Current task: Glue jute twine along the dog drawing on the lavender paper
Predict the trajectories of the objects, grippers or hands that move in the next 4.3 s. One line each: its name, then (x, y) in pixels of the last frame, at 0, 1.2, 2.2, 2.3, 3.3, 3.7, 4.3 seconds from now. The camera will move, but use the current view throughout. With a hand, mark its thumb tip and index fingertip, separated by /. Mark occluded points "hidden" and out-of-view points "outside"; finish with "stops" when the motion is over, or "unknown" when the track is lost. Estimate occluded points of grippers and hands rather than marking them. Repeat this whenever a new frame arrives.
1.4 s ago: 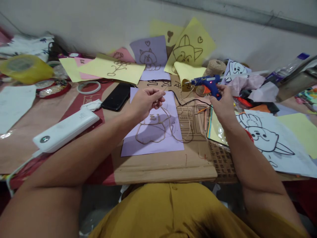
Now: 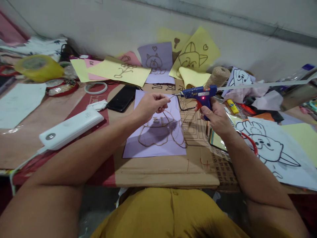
blue hot glue gun: (202, 95) (203, 94) (204, 94) (202, 95) (204, 94) (207, 99) (198, 106)
strand of jute twine: (170, 126) (169, 126) (169, 125) (169, 125) (169, 125) (170, 126) (172, 133)
left hand: (170, 100)/(169, 104) (170, 101)/(167, 103) (169, 100)/(169, 104) (168, 100)/(169, 104) (169, 100)/(170, 104) (173, 99)/(172, 103) (181, 106)/(178, 111)

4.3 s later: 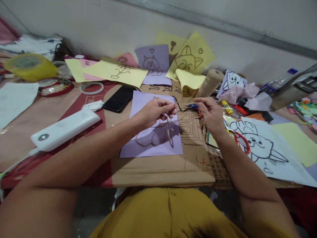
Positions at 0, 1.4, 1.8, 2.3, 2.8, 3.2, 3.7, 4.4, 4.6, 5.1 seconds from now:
blue hot glue gun: (194, 106) (194, 106) (198, 107) (202, 108) (204, 96) (208, 98) (194, 101) (172, 104) (171, 106) (170, 108)
strand of jute twine: (169, 132) (168, 134) (167, 129) (170, 123) (169, 138) (171, 137) (171, 137) (172, 125) stops
left hand: (177, 106)/(175, 111) (188, 121)/(188, 125) (184, 112)/(179, 113) (174, 99)/(170, 98) (171, 128)/(171, 128) (171, 132)/(172, 133) (171, 132)/(171, 134) (172, 141)/(174, 141) stops
right hand: (198, 103)/(194, 102) (187, 112)/(180, 114) (193, 105)/(189, 103) (200, 111)/(202, 111) (203, 105)/(205, 102) (205, 107)/(209, 103) unknown

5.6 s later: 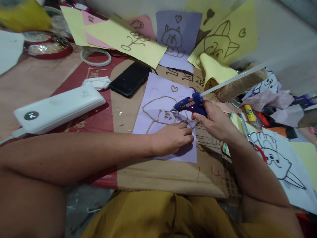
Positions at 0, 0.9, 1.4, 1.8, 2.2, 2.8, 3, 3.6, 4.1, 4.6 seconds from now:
blue hot glue gun: (193, 104) (193, 104) (194, 104) (195, 103) (195, 103) (197, 102) (197, 102) (199, 102) stops
right hand: (193, 113)/(193, 108) (194, 114)/(192, 108) (195, 113)/(195, 108) (195, 113)/(195, 107) (195, 112)/(196, 108) (196, 112)/(198, 108) (197, 112)/(199, 108) (199, 111)/(199, 105) (200, 111)/(201, 106) (200, 112)/(201, 107)

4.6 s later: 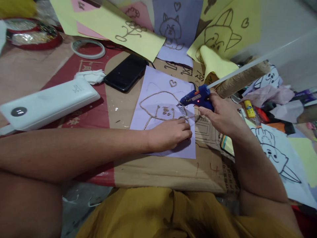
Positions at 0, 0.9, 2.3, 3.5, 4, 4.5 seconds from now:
blue hot glue gun: (199, 97) (207, 90) hidden (206, 94) stops
strand of jute twine: (188, 118) (190, 117) (185, 118) (180, 120) stops
left hand: (187, 139)/(187, 138) (188, 139)/(187, 139) (162, 99)/(166, 99) (157, 108)/(166, 110) (158, 109)/(166, 110) (160, 109)/(165, 111)
right hand: (199, 107)/(200, 103) (204, 97)/(207, 101) (182, 97)/(179, 100) (174, 103)/(171, 105) stops

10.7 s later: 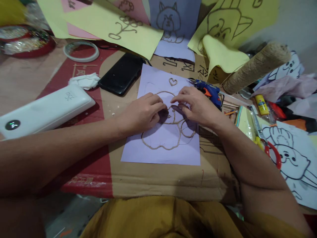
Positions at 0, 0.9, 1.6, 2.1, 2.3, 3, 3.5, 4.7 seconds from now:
strand of jute twine: (182, 122) (184, 121) (185, 125) (200, 126) (195, 121) (184, 110) (179, 108) (176, 106)
left hand: (156, 112)/(167, 111) (162, 114)/(170, 108) (168, 105)/(171, 103) (167, 108)/(176, 107) (167, 107)/(177, 104) (164, 108)/(174, 107) (161, 104)/(173, 103) (159, 103)/(167, 104)
right hand: (178, 105)/(170, 106) (183, 102)/(179, 100) (184, 138)/(188, 135) (215, 135)/(212, 135) (199, 118)/(198, 116) (191, 105)/(186, 104) (183, 108)/(179, 103) (180, 104)/(181, 107)

